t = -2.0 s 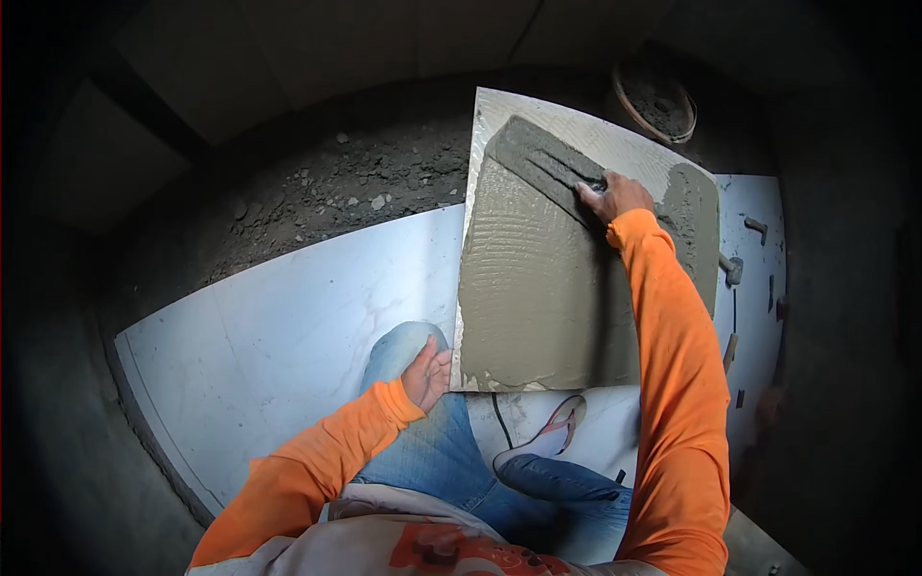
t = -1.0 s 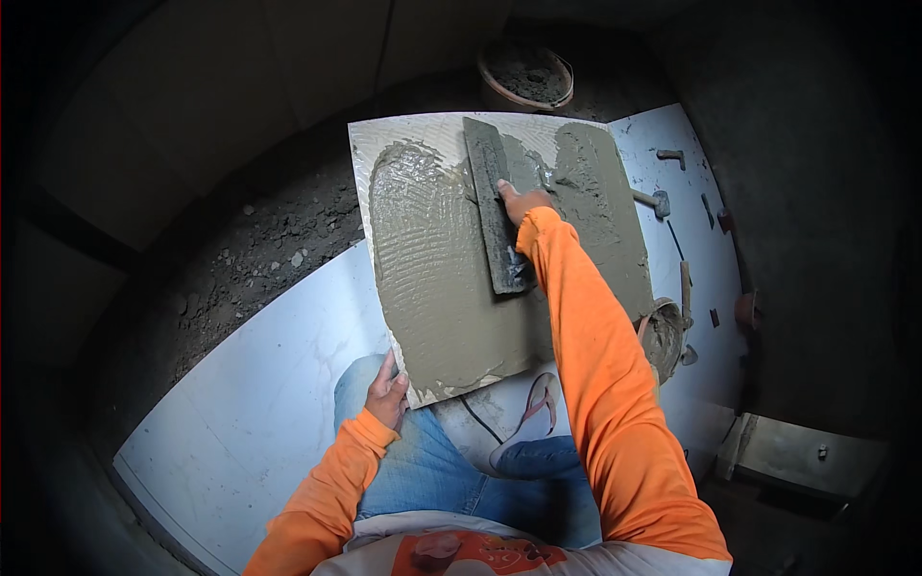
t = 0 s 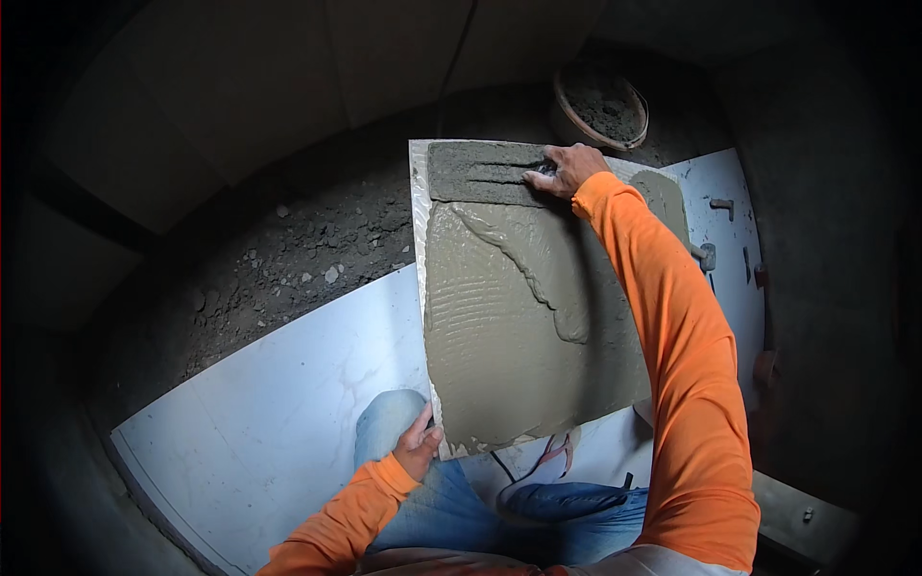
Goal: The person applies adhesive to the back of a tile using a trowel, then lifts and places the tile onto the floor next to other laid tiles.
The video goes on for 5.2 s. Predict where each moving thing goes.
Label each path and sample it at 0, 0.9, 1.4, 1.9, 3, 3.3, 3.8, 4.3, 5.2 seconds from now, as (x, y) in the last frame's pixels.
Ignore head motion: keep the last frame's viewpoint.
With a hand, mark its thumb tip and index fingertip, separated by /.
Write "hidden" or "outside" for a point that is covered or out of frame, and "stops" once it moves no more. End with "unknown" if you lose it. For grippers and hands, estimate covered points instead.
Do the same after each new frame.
rectangular steel trowel: (497, 173) (488, 195) (499, 169) (574, 184) (585, 165) (612, 169) (660, 202) (638, 180) (722, 166)
left hand: (441, 431)/(433, 402) (441, 428)/(436, 400) (443, 431)/(436, 400) (436, 433)/(426, 403) (435, 432)/(421, 401) (434, 431)/(420, 400) (429, 432)/(415, 403) (432, 436)/(416, 405) (385, 436)/(379, 429)
right hand: (529, 176)/(555, 160) (516, 200)/(544, 178) (530, 172)/(554, 152) (597, 189)/(615, 176) (598, 165)/(621, 177) (624, 167)/(644, 182) (672, 194)/(683, 208) (649, 174)/(655, 173) (736, 164)/(728, 170)

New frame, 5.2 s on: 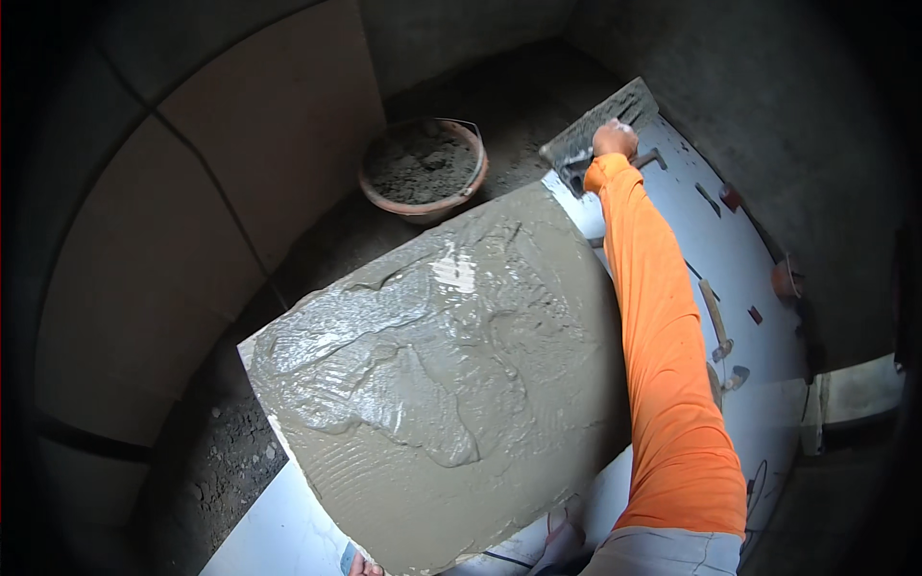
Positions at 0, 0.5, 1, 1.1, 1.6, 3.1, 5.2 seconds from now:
rectangular steel trowel: (598, 132) (523, 274) (484, 303) (490, 276) (489, 322) (381, 351) (288, 328)
left hand: (377, 567)/(375, 560) (380, 564)/(369, 544) (386, 558)/(373, 536) (387, 557)/(375, 535) (390, 559)/(377, 536) (390, 557)/(378, 533) (391, 551)/(394, 525)
right hand: (610, 120)/(608, 131) (525, 253)/(538, 258) (508, 327)/(524, 314) (511, 300)/(524, 287) (495, 310)/(513, 308) (376, 339)/(397, 337) (289, 322)/(316, 304)

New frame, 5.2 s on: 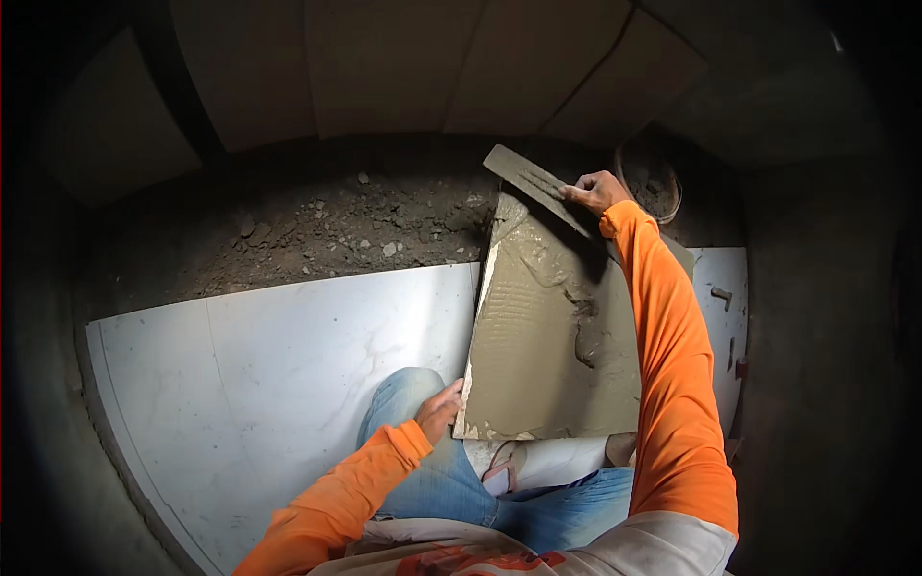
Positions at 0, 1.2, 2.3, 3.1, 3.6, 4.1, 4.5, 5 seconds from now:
rectangular steel trowel: (547, 192) (525, 344) (416, 364) (477, 408) (527, 422) (549, 396) (496, 404) (520, 442)
left hand: (455, 401)/(461, 382) (422, 373)/(462, 377) (405, 411)/(442, 403) (398, 411)/(440, 404) (396, 410)/(441, 408) (405, 412)/(435, 405) (417, 401)/(441, 397) (415, 402)/(444, 406)
right hand: (562, 191)/(580, 199) (553, 355)/(566, 346) (440, 377)/(458, 366) (508, 410)/(523, 394) (548, 428)/(559, 412) (560, 404)/(567, 393) (493, 417)/(496, 412) (517, 455)/(517, 454)

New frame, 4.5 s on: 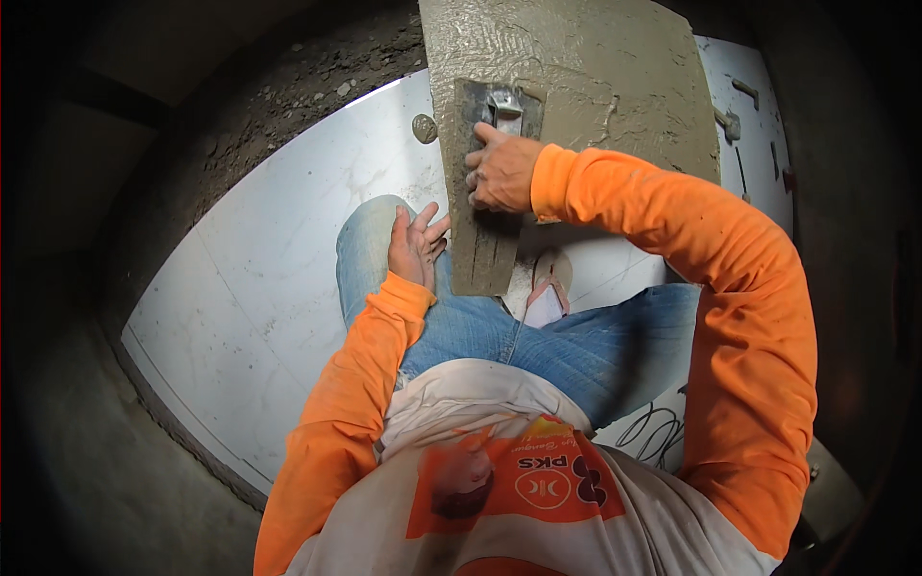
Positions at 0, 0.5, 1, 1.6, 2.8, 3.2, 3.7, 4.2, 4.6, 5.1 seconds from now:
rectangular steel trowel: (493, 184) (544, 233) (685, 158) (622, 125) (570, 44) (618, 29) (579, 40) (677, 75) (687, 81) (597, 15)
left hand: (398, 207)/(438, 206) (398, 210)/(442, 212) (391, 208)/(437, 207) (383, 220)/(424, 216) (401, 225)/(441, 221) (401, 224)/(440, 219) (391, 228)/(430, 221) (392, 227)/(423, 221) (397, 229)/(421, 224) (409, 230)/(433, 222)
right hand: (494, 200)/(497, 194) (545, 250)/(546, 251) (691, 169)/(699, 161) (635, 154)/(639, 153) (587, 60)/(592, 53) (622, 42)/(633, 47) (591, 59)/(601, 60) (682, 73)/(689, 81) (694, 64)/(701, 82) outside/(614, 13)

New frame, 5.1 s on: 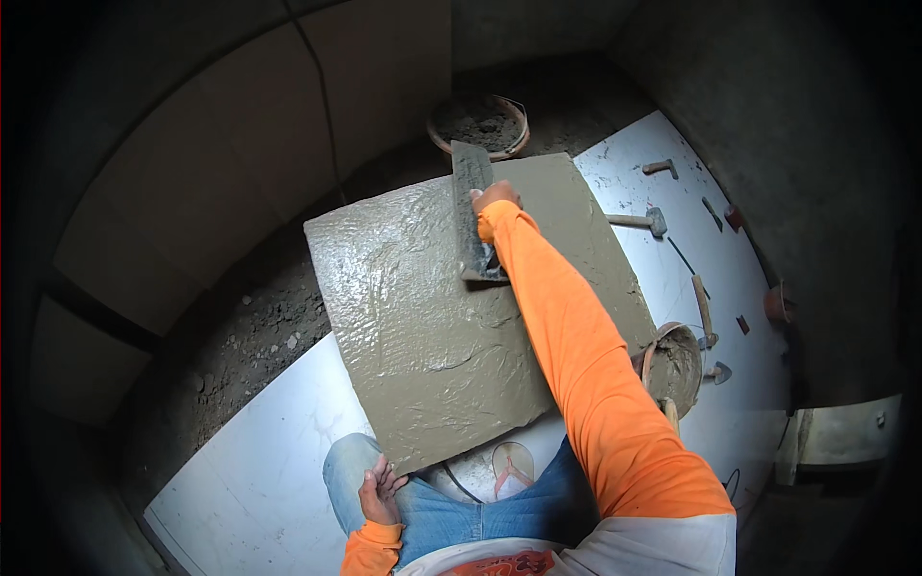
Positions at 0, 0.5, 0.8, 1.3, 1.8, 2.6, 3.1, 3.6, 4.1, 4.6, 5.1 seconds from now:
rectangular steel trowel: (477, 210) (391, 260) (375, 313) (472, 413) (493, 261) (551, 326) (437, 226) (499, 335) (553, 313) (461, 278) (457, 389)
left hand: (364, 471)/(386, 456) (369, 471)/(390, 456) (363, 470)/(388, 454) (353, 469)/(388, 453) (352, 470)/(385, 453) (348, 472)/(381, 456) (350, 471)/(383, 458) (344, 472)/(376, 458) (345, 471)/(376, 456) stops
right hand: (474, 193)/(492, 199) (389, 250)/(406, 246) (392, 315)/(405, 304) (492, 420)/(499, 402) (511, 272)/(523, 262) (569, 332)/(570, 317) (448, 217)/(468, 206) (516, 329)/(527, 308) (564, 304)/(578, 297) (453, 262)/(476, 257) (471, 392)/(488, 373)

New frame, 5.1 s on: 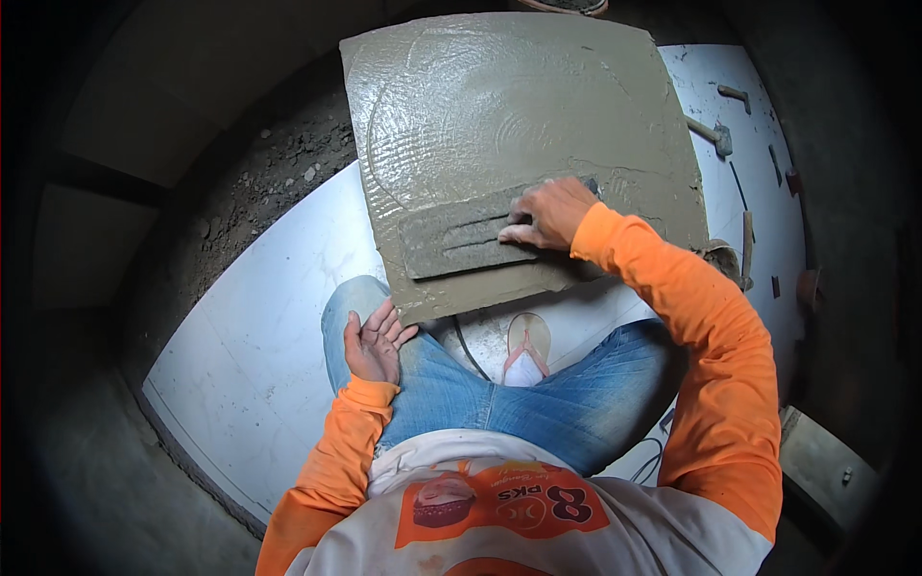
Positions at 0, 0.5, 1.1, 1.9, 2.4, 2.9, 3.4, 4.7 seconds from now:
rectangular steel trowel: (490, 230) (573, 246) (621, 180) (641, 155) (607, 55) (661, 158) (661, 217) (726, 213)
left hand: (350, 313)/(395, 300) (347, 312)/(394, 302) (340, 300)/(368, 295) (294, 314)/(294, 315) (332, 200)/(334, 212) (336, 196)/(335, 207) (328, 178)/(331, 201) (305, 167)/(300, 200)
right hand: (506, 236)/(529, 219) (593, 253)/(602, 236) (642, 202)/(643, 193) (645, 179)/(649, 179) (577, 42)/(584, 47) (648, 139)/(648, 146) (655, 208)/(650, 214) (740, 209)/(733, 215)

